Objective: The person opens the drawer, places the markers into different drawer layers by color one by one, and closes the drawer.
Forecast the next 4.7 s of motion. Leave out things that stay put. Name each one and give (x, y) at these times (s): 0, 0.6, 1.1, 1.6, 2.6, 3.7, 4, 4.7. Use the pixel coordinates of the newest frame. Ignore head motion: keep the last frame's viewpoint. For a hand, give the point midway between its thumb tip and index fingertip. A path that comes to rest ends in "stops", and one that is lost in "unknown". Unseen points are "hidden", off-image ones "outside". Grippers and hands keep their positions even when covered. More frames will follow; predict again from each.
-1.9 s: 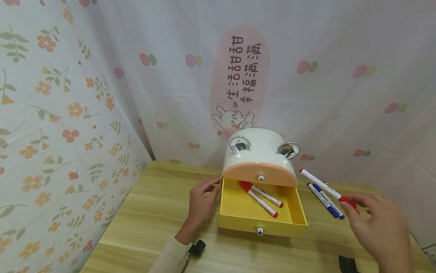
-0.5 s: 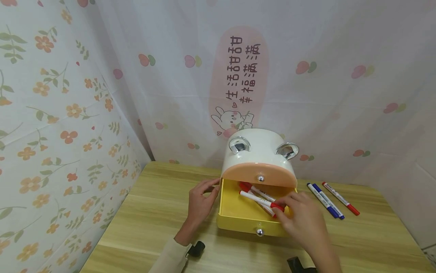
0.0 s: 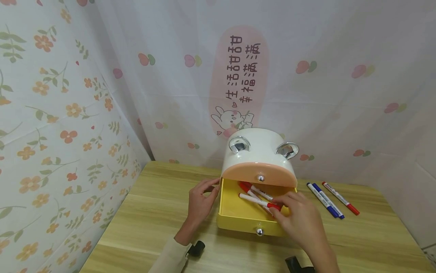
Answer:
white marker with red cap: (341, 199) (341, 199) (341, 199) (341, 199) (341, 199) (346, 199) (357, 204) (354, 199)
right hand: (274, 208) (275, 207) (281, 205) (314, 194) (360, 204) (358, 214) (357, 214) (353, 214)

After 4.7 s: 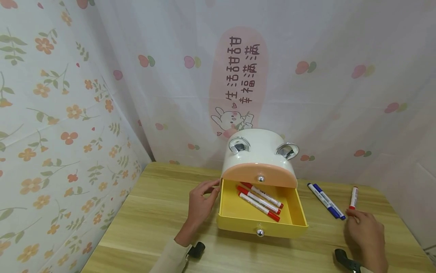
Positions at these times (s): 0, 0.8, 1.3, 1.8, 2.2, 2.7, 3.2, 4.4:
white marker with red cap: (354, 199) (345, 206) (347, 208) (352, 210) (356, 210) (358, 201) (356, 194) (321, 198)
right hand: (354, 214) (360, 223) (360, 223) (364, 219) (371, 217) (376, 209) (376, 203) (335, 202)

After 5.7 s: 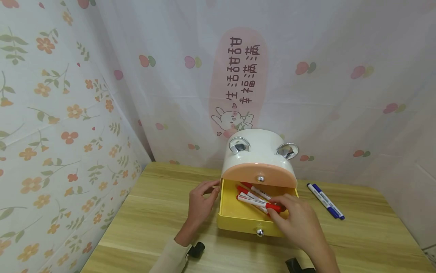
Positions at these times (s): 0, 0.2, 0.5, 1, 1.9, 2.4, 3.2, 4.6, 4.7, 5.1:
white marker with red cap: (260, 203) (258, 203) (248, 208) (248, 208) (248, 208) (248, 208) (248, 208) hidden hidden hidden
yellow drawer with silver knob: (262, 212) (262, 212) (262, 212) (262, 212) (262, 212) (262, 212) (260, 207) (258, 196) stops
right hand: (272, 208) (271, 208) (272, 209) (273, 208) (271, 229) (267, 239) (264, 229) (262, 204) (262, 203) (261, 200)

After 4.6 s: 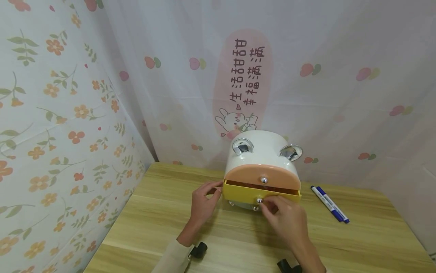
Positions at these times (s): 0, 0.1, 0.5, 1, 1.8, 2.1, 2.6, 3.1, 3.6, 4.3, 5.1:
gray-green drawer with silver knob: (255, 208) (255, 208) (255, 208) (255, 208) (255, 208) (255, 208) (256, 204) (256, 204) (257, 205) (258, 213) (259, 220)
right hand: (265, 205) (265, 205) (265, 202) (265, 201) (261, 215) (259, 215) (254, 212) (255, 213) (255, 213) (257, 234) (258, 252)

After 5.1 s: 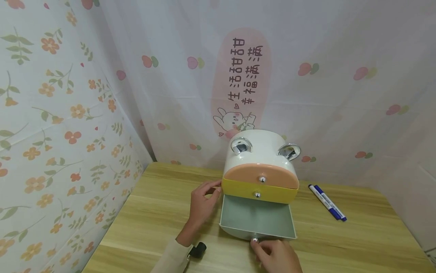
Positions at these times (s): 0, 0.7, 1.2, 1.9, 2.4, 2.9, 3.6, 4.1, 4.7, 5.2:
white marker with blue cap: (324, 202) (324, 202) (324, 202) (323, 201) (324, 201) (321, 204) (320, 205) (323, 206) (326, 217) (315, 223)
right hand: (257, 251) (283, 226) (313, 207) (333, 209) (335, 212) (331, 217) (331, 216) (335, 218) (341, 232) (330, 238)

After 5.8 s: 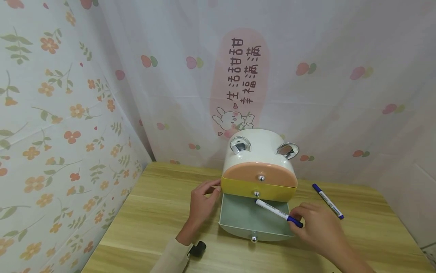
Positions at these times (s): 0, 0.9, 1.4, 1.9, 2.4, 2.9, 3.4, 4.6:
white marker with blue cap: (279, 214) (256, 210) (253, 213) stops
right hand: (293, 224) (271, 218) (270, 219) (268, 222) (269, 225) (276, 222) (294, 214) (337, 206)

